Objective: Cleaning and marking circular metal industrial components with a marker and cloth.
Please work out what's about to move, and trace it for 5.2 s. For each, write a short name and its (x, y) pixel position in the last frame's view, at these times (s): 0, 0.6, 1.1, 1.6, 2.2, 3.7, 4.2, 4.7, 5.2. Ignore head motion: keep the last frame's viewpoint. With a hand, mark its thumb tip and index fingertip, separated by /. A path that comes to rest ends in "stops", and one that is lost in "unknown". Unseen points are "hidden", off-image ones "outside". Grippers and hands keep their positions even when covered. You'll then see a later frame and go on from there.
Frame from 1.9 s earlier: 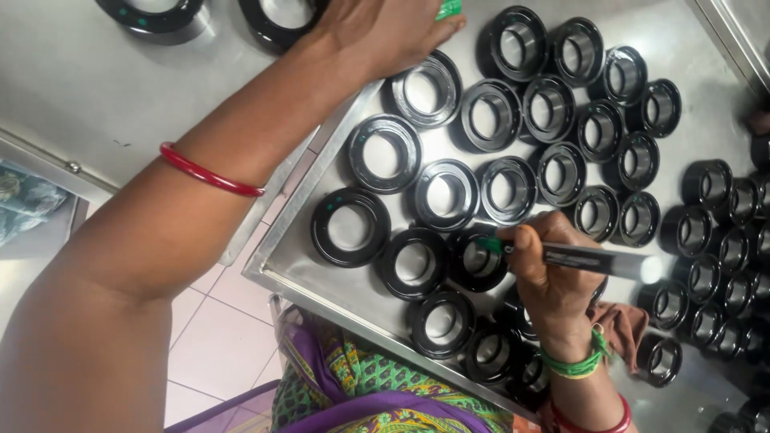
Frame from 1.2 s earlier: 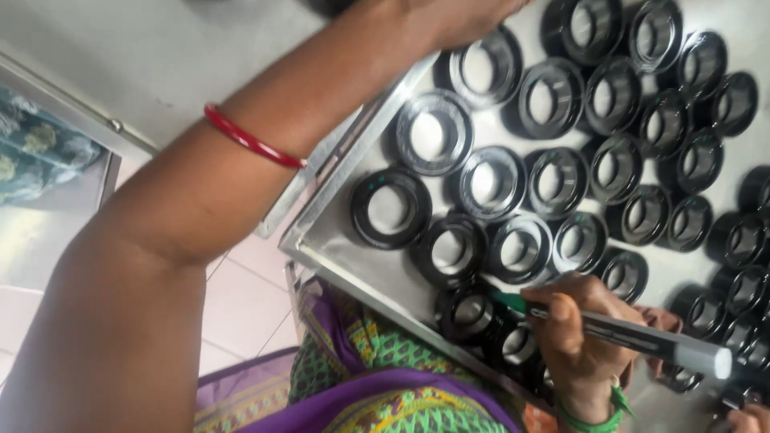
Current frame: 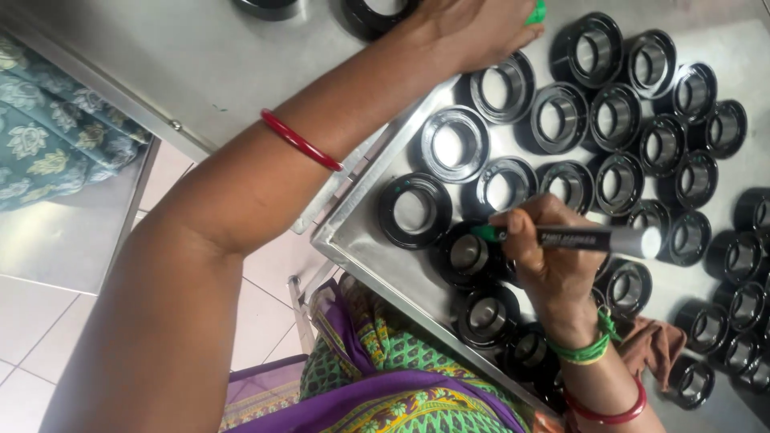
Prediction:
green paint marker: (565, 238) (681, 252) outside outside (692, 409) hidden hidden hidden hidden
green marker cap: (535, 12) outside (641, 204) (617, 378) (626, 423) hidden hidden hidden hidden
bunch of black metal rings: (445, 223) (445, 223) (445, 223) (445, 223) (445, 223) (446, 250) (442, 243) (464, 242) (452, 193)
bunch of black metal rings: hidden hidden hidden (676, 321) (676, 321) (577, 300) (599, 305) (602, 283) (617, 273)
left hand: (540, 27)/(511, 22) (539, 20)/(502, 6) (653, 251)/(636, 184) (629, 420)/(594, 362) (600, 312)/(583, 266) (450, 296)/(481, 230) (431, 265)/(468, 241) (448, 256)/(473, 242) (456, 216)/(479, 173)
right hand: (514, 208)/(511, 225) (729, 241)/(640, 238) outside/(758, 363) outside/(696, 375) (714, 387)/(650, 400) (565, 331)/(582, 270) (591, 316)/(545, 268) (599, 305)/(554, 263) (649, 297)/(615, 250)

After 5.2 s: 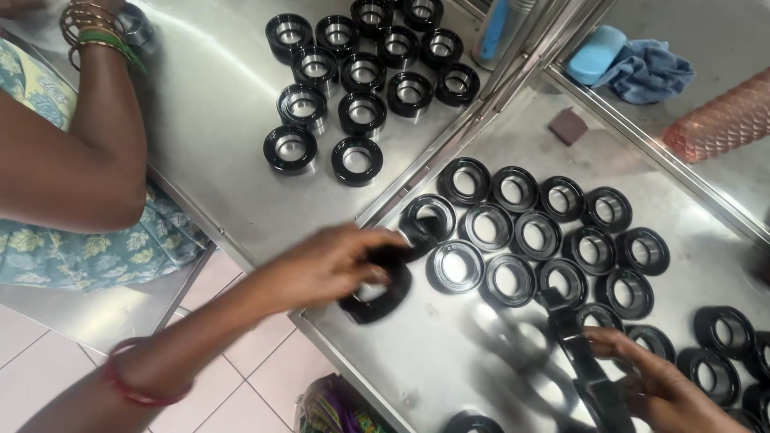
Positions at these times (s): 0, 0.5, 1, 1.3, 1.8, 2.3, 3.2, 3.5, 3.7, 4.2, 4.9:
bunch of black metal rings: (387, 265) (305, 183) (322, 71) (318, 23) (297, 6) (297, 6) hidden hidden hidden hidden hidden
bunch of black metal rings: (584, 361) (632, 298) (517, 209) (330, 172) (265, 104) (306, 68) (287, 114) (287, 114) (287, 114) (287, 114) hidden
bunch of black metal rings: (457, 237) (457, 237) (457, 237) (457, 237) (457, 237) (457, 237) (443, 254) (442, 272) (442, 274) (281, 213) (263, 108)
bunch of black metal rings: (537, 207) (537, 207) (537, 207) (537, 207) (537, 207) (537, 207) (531, 230) (536, 218) (531, 214) (537, 213) (307, 216)
left hand: (387, 280)/(408, 251) (304, 204)/(323, 170) (335, 93)/(345, 65) outside (223, 127)/(204, 103) (271, 138)/(252, 115) (437, 250)/(467, 239) (439, 268)/(457, 259) (449, 280)/(464, 253) (295, 229)/(310, 196) (277, 128)/(286, 102)
right hand: (626, 391)/(588, 341) (641, 330)/(625, 283) (541, 250)/(508, 196) (356, 212)/(311, 195) (248, 136)/(225, 124) (348, 102)/(318, 58) (524, 242)/(470, 207) (537, 235)/(485, 201) (540, 239)/(498, 208) (553, 222)/(548, 177) (313, 234)/(274, 234)

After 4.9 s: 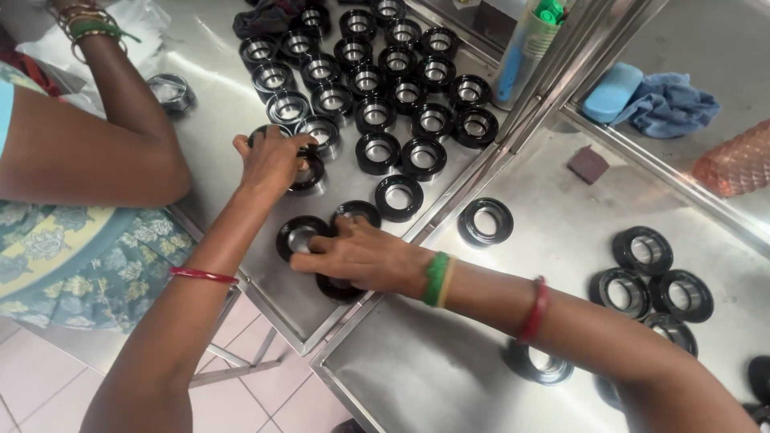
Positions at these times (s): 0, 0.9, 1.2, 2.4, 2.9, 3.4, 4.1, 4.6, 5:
bunch of black metal rings: (295, 150) (296, 106) hidden hidden hidden hidden hidden hidden hidden
bunch of black metal rings: (334, 247) (343, 168) (343, 168) hidden hidden hidden hidden hidden hidden
bunch of black metal rings: hidden hidden (523, 311) (493, 293) (315, 266) (316, 211) (283, 176) (257, 147) hidden
bunch of black metal rings: (650, 279) (650, 279) (650, 279) (634, 301) (620, 295) (606, 279) (343, 244) (311, 187) (344, 195)
left hand: (305, 168)/(314, 145) (465, 246)/(478, 216) (525, 338)/(529, 271) (488, 309)/(508, 282) (311, 285)/(334, 256) (307, 230)/(337, 209) (293, 198)/(310, 162) (297, 201)/(267, 166) unknown
right hand: (337, 265)/(302, 264) (640, 281)/(641, 271) (675, 395)/(668, 350) (639, 319)/(618, 281) (629, 314)/(607, 280) (634, 306)/(596, 257) (354, 259)/(320, 265) (309, 215)/(286, 205) (538, 239)/(525, 230)

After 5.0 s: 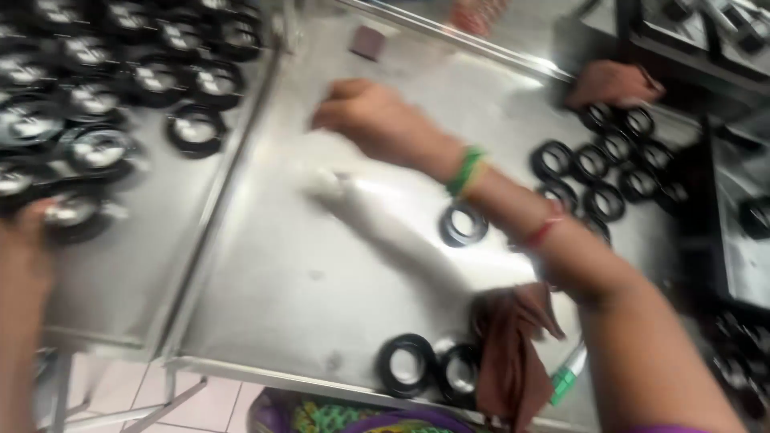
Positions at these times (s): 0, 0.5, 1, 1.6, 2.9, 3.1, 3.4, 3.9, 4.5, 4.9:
brown wiping cloth: (515, 349) (515, 349) (515, 349) (515, 349) hidden hidden hidden (547, 387) (558, 382) (611, 372)
pair of black metal rings: (433, 368) (442, 378) (357, 330) (334, 311) (94, 291) (95, 278) (88, 252) hidden hidden hidden
pair of black metal rings: (484, 224) (484, 224) (423, 207) (378, 176) (182, 180) (172, 179) (174, 167) hidden hidden hidden
right hand: (324, 130)/(308, 127) (568, 204)/(555, 188) (426, 216)/(395, 177) (388, 187)/(368, 173) (176, 192)/(159, 176) (164, 198)/(153, 175) (317, 197)/(310, 189) (525, 357)/(533, 331) (544, 342)/(555, 331) (653, 353)/(614, 318)

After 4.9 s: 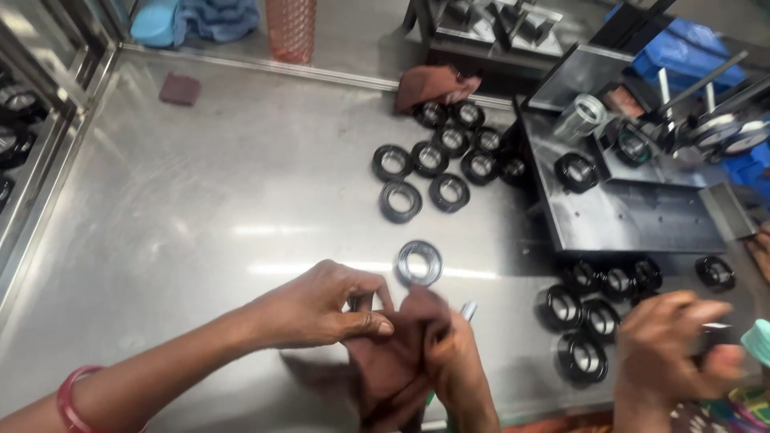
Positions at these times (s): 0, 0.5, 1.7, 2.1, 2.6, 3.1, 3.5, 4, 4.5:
brown wiping cloth: (399, 358) (537, 303) (481, 215) (441, 242) (376, 342) (307, 340) (255, 339) (259, 362) (225, 326)
black metal ring: (392, 162) (392, 162) (319, 231) (254, 219) (254, 219) (214, 263) (224, 315) (227, 306) (221, 330)
cluster of black metal rings: (445, 154) (464, 163) (349, 274) stops
black metal ring: (514, 167) (514, 167) (527, 174) (407, 240) (392, 204) stops
left hand: (392, 329)/(390, 292) (497, 169)/(498, 142) (340, 216)/(333, 195) (235, 271)/(236, 253) (296, 287)/(322, 271) (228, 288)/(219, 272) (181, 276)/(203, 311) (188, 302)/(219, 285) (168, 292)/(233, 266)
right hand: (440, 326)/(413, 301) (745, 344)/(703, 293) (498, 170)/(508, 164) (448, 182)/(448, 175) (507, 316)/(487, 302) unknown

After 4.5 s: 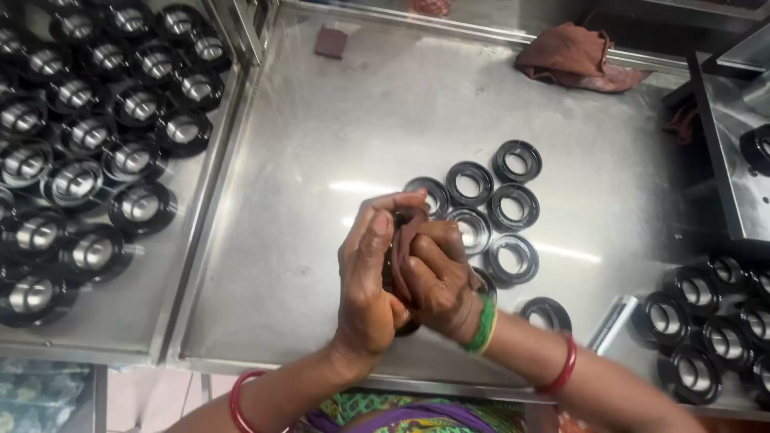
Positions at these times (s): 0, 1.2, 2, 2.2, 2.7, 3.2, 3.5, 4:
brown wiping cloth: (407, 259) (448, 231) (470, 225) (441, 292) (464, 287) (487, 282) (468, 280) (532, 272)
black metal ring: (395, 262) (435, 233) (457, 215) (471, 228) (462, 228) (395, 199) (409, 219) (450, 231)
left hand: (372, 220)/(412, 203) (451, 219)/(454, 194) (464, 232)/(484, 182) (474, 242)/(503, 178) (468, 198)/(488, 182) (374, 154)/(420, 158) (395, 181)/(416, 179) (435, 228)/(446, 196)
right hand: (381, 285)/(405, 270) (426, 253)/(434, 216) (448, 239)/(446, 220) (492, 206)/(450, 220) (466, 221)/(453, 220) (559, 192)/(500, 206) (513, 263)/(493, 238) (537, 263)/(544, 245)

